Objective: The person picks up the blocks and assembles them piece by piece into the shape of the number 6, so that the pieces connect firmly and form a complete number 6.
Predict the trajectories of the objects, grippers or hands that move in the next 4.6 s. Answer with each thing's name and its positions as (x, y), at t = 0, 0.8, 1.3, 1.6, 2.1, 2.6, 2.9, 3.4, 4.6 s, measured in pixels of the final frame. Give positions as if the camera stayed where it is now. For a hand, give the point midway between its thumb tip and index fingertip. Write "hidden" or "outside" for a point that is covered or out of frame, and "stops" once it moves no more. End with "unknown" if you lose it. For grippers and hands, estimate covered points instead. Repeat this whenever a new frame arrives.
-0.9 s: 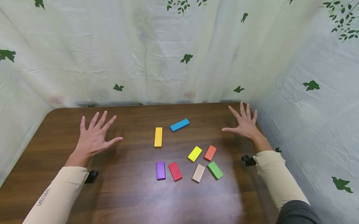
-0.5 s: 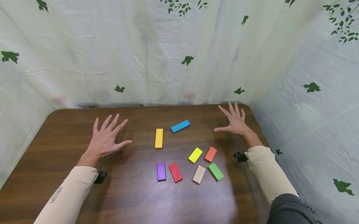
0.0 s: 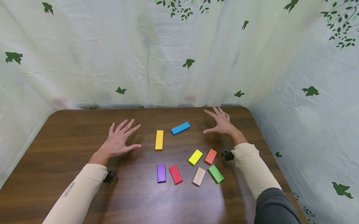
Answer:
long blue block: (181, 128) (181, 128) (181, 128) (181, 128) (180, 129) (180, 129) (180, 128) (179, 128) (169, 124)
left hand: (136, 136) (148, 138) (152, 141) (153, 142) stops
right hand: (199, 121) (183, 122) (178, 125) (176, 127) (175, 128) (176, 128) (176, 128) (175, 128) (165, 123)

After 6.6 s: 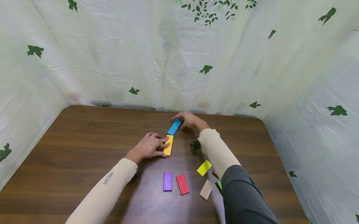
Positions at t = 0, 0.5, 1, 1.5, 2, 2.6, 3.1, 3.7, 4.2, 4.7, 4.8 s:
short bright yellow block: (204, 168) (204, 168) (204, 168) (204, 168) (204, 168) (207, 167) (206, 166) (206, 166) (202, 165) (195, 162) (194, 161)
right hand: (171, 124) (179, 126) (191, 135) (198, 150) (200, 162) (200, 166) (201, 165) (201, 164) (197, 164) (190, 161) (190, 161)

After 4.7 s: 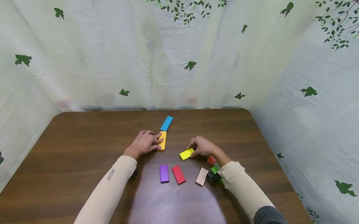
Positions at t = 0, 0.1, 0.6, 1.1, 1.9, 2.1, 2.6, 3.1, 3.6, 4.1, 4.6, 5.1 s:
short bright yellow block: (187, 154) (186, 153) (180, 153) (176, 152) (171, 153) stops
right hand: (182, 154) (182, 153) (177, 153) (171, 153) (166, 153) (165, 153) (164, 154) (163, 154) (164, 154) (164, 154) (164, 154) (166, 152)

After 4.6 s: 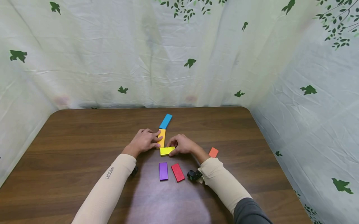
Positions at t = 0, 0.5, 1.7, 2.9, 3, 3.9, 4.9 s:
short orange block: (213, 153) (213, 153) (213, 153) (209, 154) (208, 154) (197, 150) (186, 148)
right hand: (163, 152) (166, 150) (202, 154) (206, 154) (205, 154) (193, 150) (182, 149)

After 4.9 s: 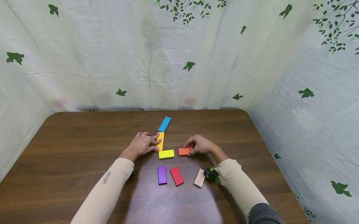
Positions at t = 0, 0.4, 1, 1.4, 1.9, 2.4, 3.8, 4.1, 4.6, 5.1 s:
green block: (216, 175) (216, 175) (216, 175) (216, 175) (216, 175) (216, 175) (219, 175) (219, 175) (216, 168) (212, 163)
right hand: (181, 152) (178, 152) (176, 151) (176, 152) (176, 152) (177, 150) (206, 173) (207, 173) (204, 167) (201, 162)

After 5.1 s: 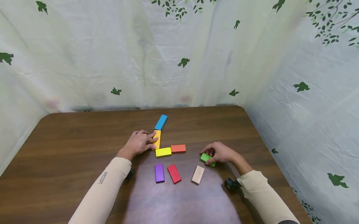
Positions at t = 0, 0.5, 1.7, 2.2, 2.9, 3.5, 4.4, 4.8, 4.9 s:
green block: (208, 160) (203, 155) (196, 149) (195, 148) (194, 149) (194, 149) (193, 152) stops
right hand: (198, 159) (194, 155) (188, 148) (186, 148) (186, 148) (185, 149) stops

